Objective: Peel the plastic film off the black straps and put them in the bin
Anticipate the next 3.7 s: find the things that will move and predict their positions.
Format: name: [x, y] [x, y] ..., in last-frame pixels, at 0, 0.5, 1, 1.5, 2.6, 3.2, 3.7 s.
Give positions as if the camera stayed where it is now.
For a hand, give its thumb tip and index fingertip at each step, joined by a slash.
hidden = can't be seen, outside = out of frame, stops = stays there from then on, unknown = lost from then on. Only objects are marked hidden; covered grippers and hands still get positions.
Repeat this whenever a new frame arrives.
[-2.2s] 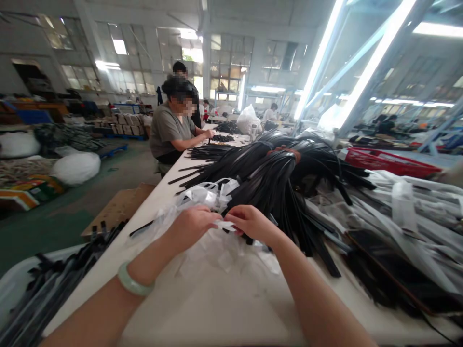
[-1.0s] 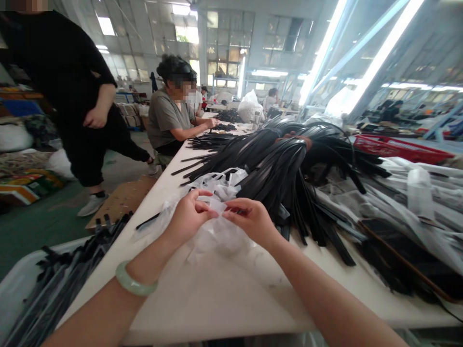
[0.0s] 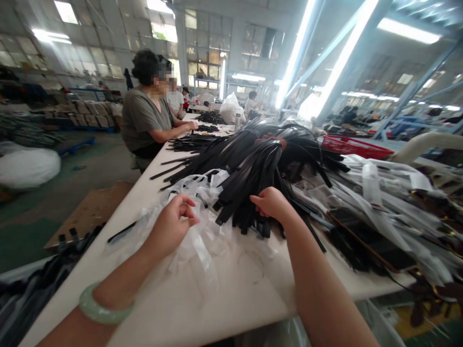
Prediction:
black strap: hidden [238, 195] [234, 202] [232, 207] [232, 210] [230, 211] [224, 212]
clear plastic sleeve: [197, 236] [197, 237] [200, 239] [201, 238] [198, 230] [195, 245] [184, 256]
left hand: [198, 218]/[193, 206] [199, 225]/[195, 214] [204, 234]/[198, 218] [207, 238]/[195, 223] [205, 237]/[196, 221] [206, 234]/[204, 215] [208, 231]/[204, 217]
right hand: [248, 199]/[255, 210] [237, 187]/[241, 193] [210, 212]/[214, 209] [206, 221]/[208, 218] [202, 225]/[203, 224] [216, 202]/[216, 218] [214, 204]/[214, 218]

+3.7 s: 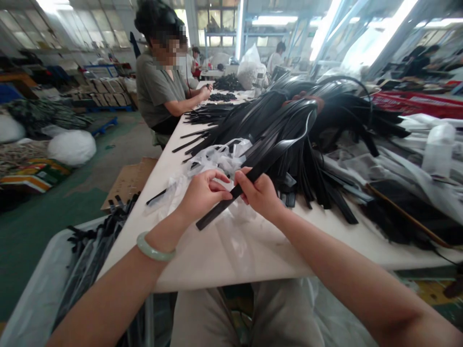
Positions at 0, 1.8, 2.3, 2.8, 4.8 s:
black strap: [250, 177] [248, 193] [294, 130] [277, 168] [227, 186]
clear plastic sleeve: [211, 216] [148, 200] [237, 142] [211, 176] [153, 198]
left hand: [233, 195]/[228, 183] [253, 227]/[234, 170] [168, 174]/[156, 176] unknown
right hand: [239, 169]/[239, 183] [220, 200]/[216, 199] [319, 134]/[317, 134] [251, 161]/[241, 166] unknown

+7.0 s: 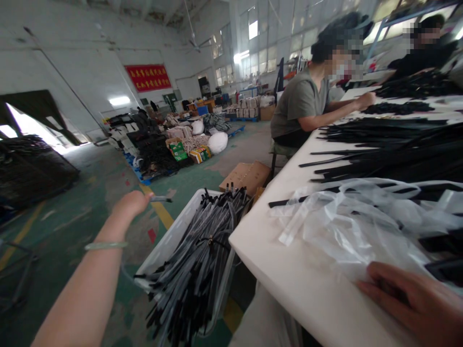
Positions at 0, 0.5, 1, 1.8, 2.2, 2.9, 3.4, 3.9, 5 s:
clear plastic sleeve: hidden [428, 265] outside [437, 246] [461, 250] [461, 251] [461, 251] outside outside
left hand: [154, 193]/[143, 204] [259, 178]/[249, 162] outside/[454, 231] outside/[443, 217] outside outside/[441, 227] outside/[453, 226] outside/[445, 230] outside

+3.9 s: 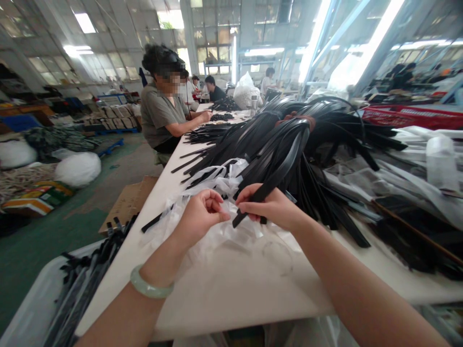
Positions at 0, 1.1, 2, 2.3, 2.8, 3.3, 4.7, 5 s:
black strap: [260, 195] [257, 185] [252, 199] [246, 202] [240, 208] [247, 202] [198, 213] [209, 213]
clear plastic sleeve: [229, 214] [232, 219] [223, 239] [211, 251] [196, 264] [223, 217] [145, 201] [129, 214]
left hand: [233, 216]/[222, 203] [238, 222]/[232, 205] [242, 225]/[236, 202] [240, 221]/[233, 199] [236, 225]/[231, 203] [236, 231]/[222, 236] [119, 192]/[129, 202] [171, 199]/[172, 202]
right hand: [237, 208]/[237, 206] [241, 188]/[252, 196] [245, 189]/[240, 198] [244, 188]/[241, 195] [247, 185]/[241, 196] [256, 186]/[248, 194] [216, 210]/[223, 210] [229, 203]/[233, 201]

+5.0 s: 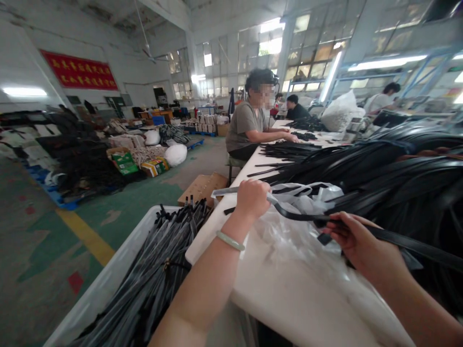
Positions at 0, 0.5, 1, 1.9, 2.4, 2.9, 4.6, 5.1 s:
black strap: [304, 217] [332, 206] [318, 209] [293, 201] [103, 239] [168, 210] hidden hidden
clear plastic sleeve: [235, 192] [250, 197] [251, 197] [289, 201] [111, 221] [168, 210] hidden hidden
left hand: [267, 193]/[265, 195] [284, 199]/[281, 202] [284, 200]/[283, 204] [297, 211]/[285, 204] [140, 199]/[130, 212] [177, 207]/[166, 198] unknown
right hand: [337, 216]/[335, 216] [357, 209]/[347, 211] [360, 206]/[356, 216] [355, 210]/[349, 215] [334, 223]/[326, 213] [332, 215]/[327, 216] [307, 235]/[313, 216] [371, 212]/[347, 218]

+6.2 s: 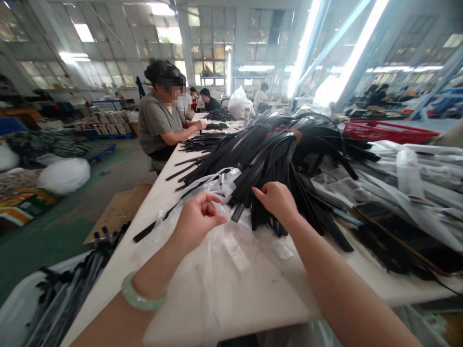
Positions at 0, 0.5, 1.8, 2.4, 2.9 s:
clear plastic sleeve: [216, 241] [215, 239] [206, 257] [215, 257] [195, 278]
black strap: hidden [258, 182] [236, 200] [238, 210] [228, 223]
right hand: [254, 189]/[265, 199] [253, 182]/[255, 186] [228, 204]/[231, 214] [240, 193]/[237, 199] [231, 206]/[227, 211]

